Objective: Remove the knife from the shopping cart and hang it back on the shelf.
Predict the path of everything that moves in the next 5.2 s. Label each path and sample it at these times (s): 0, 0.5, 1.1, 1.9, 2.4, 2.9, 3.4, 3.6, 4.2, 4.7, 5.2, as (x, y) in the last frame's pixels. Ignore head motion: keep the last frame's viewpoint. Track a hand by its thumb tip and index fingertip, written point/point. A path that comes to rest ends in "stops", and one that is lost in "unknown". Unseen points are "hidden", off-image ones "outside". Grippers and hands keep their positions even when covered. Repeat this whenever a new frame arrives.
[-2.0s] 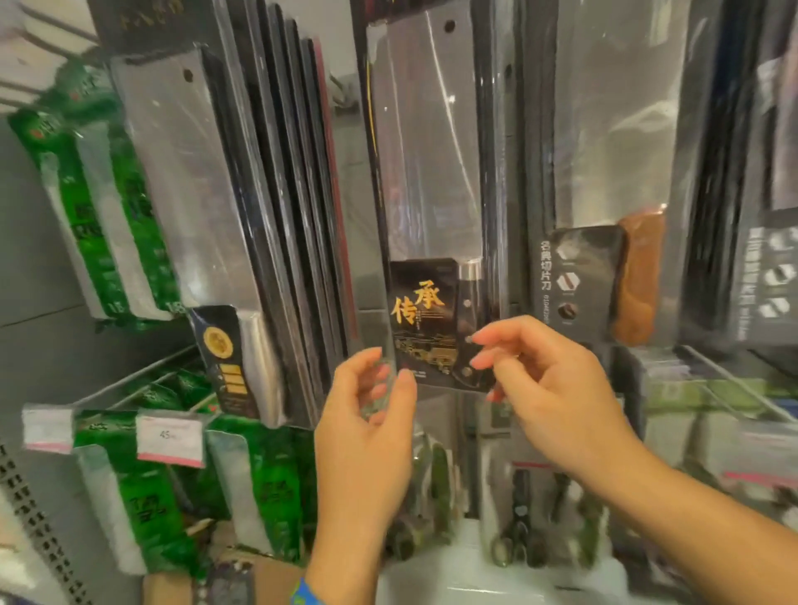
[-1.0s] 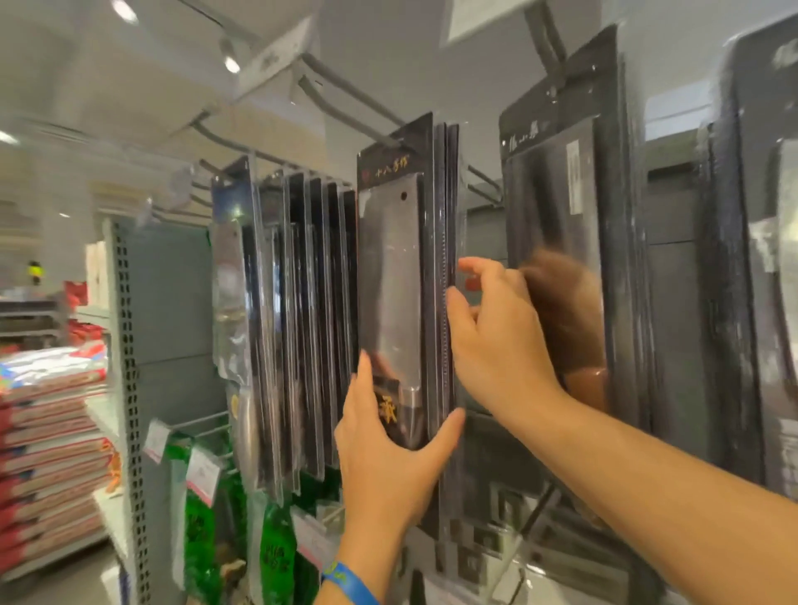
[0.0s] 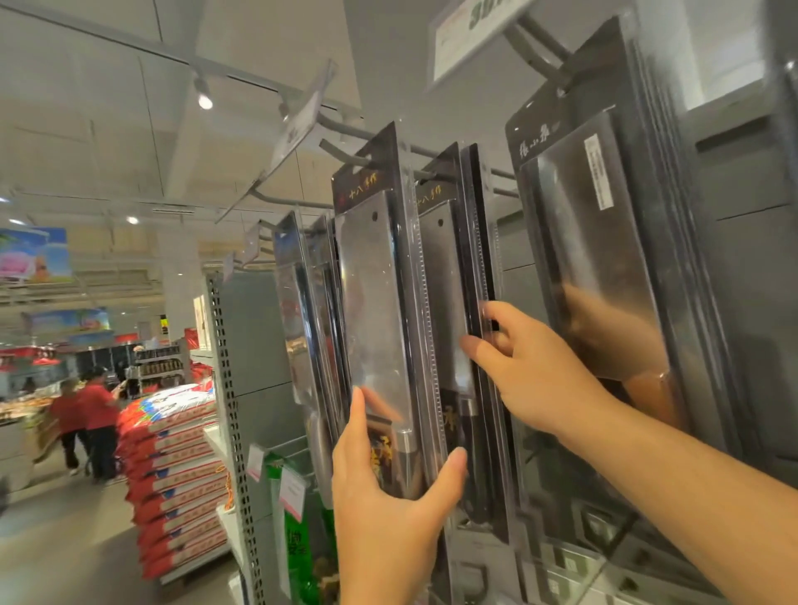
left hand: (474, 469)/(351, 384) (463, 466)/(347, 383) (464, 452)/(347, 378) (497, 450)/(350, 365) (489, 452)/(358, 363) (474, 456)/(355, 365) (485, 460)/(356, 365) stops
right hand: (458, 334)/(467, 304) (453, 364)/(462, 325) (449, 344)/(454, 318) (469, 363)/(461, 343) (481, 367)/(470, 343) (477, 368)/(467, 341) (477, 361)/(465, 320) (482, 358)/(471, 313) (441, 201)/(448, 187) (445, 190)/(445, 182) (448, 198)/(448, 191)

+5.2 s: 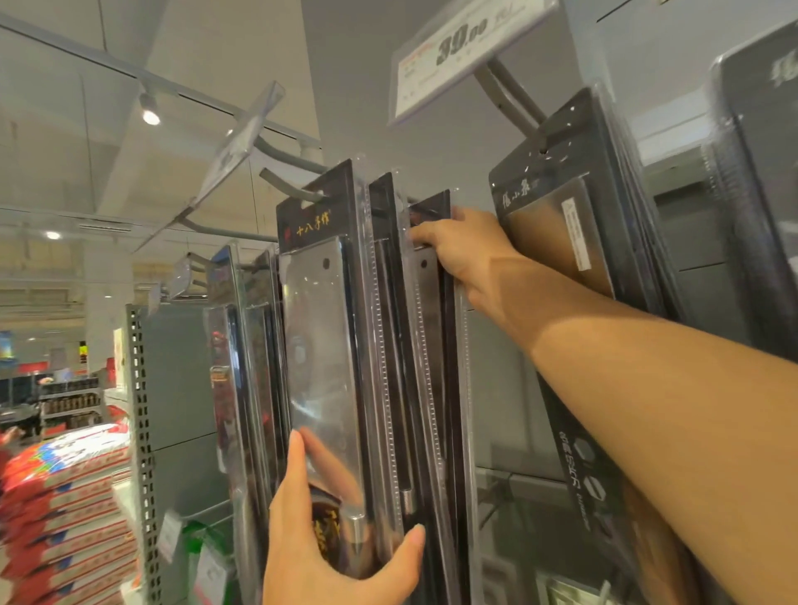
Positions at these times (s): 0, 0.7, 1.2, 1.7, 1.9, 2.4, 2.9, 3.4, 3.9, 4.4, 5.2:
cleaver in black package with gold lettering: (325, 378) hidden hidden (316, 378) (319, 377) (334, 376) (336, 381) (322, 394) hidden hidden hidden
cleaver in black package with gold lettering: (443, 389) (447, 390) (438, 384) (429, 390) (437, 389) (435, 398) (426, 400) (410, 389) hidden hidden hidden
right hand: (408, 240)/(408, 232) (401, 229)/(403, 226) (400, 231)/(392, 218) (427, 197)/(397, 216) (431, 207)/(419, 201) (414, 328)/(427, 382) (429, 381)/(434, 412) (507, 473)/(516, 490) unknown

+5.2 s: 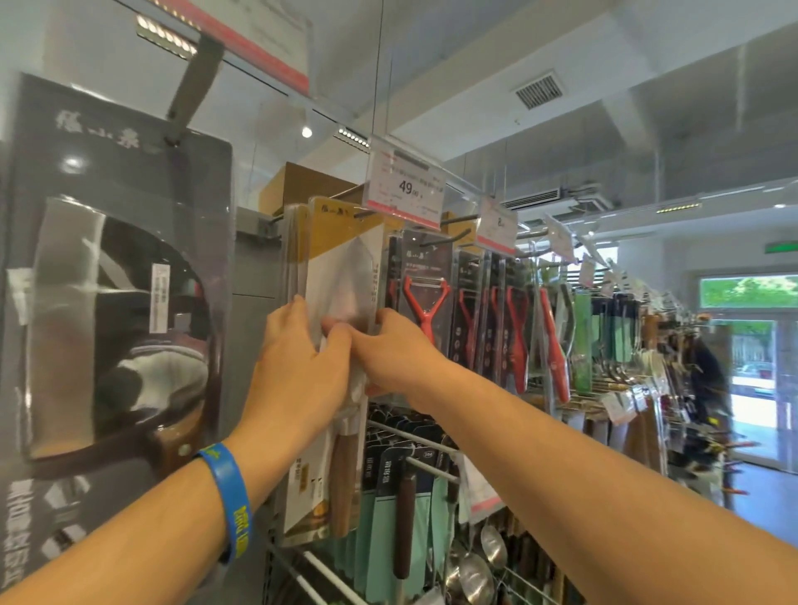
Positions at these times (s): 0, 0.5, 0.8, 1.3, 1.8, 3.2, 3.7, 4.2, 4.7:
wood-handled knife in yellow and white package: (339, 371) (362, 387) (364, 376) (352, 373) (355, 365) (387, 384) (366, 379) (360, 369) (369, 375)
wood-handled knife in yellow and white package: (294, 362) (302, 367) (300, 364) (295, 370) (296, 370) (334, 387) (313, 384) (309, 376) (319, 377)
wood-handled knife in yellow and white package: hidden hidden hidden hidden (278, 369) (308, 370) (295, 379) (297, 374) (305, 375)
left hand: (338, 317)/(316, 294) (361, 316)/(333, 306) (343, 306)/(304, 282) (312, 314)/(308, 309) (296, 302)/(322, 323) (262, 279)/(271, 286) (266, 283)/(278, 280) (292, 295)/(276, 281) (335, 328)/(278, 307)
right hand: (323, 318)/(352, 322) (342, 315)/(371, 341) (332, 311)/(364, 323) (342, 284)/(343, 312) (338, 281)/(333, 310) (408, 264)/(330, 303) (419, 264)/(343, 297) (389, 272)/(366, 292) (408, 294)/(393, 306)

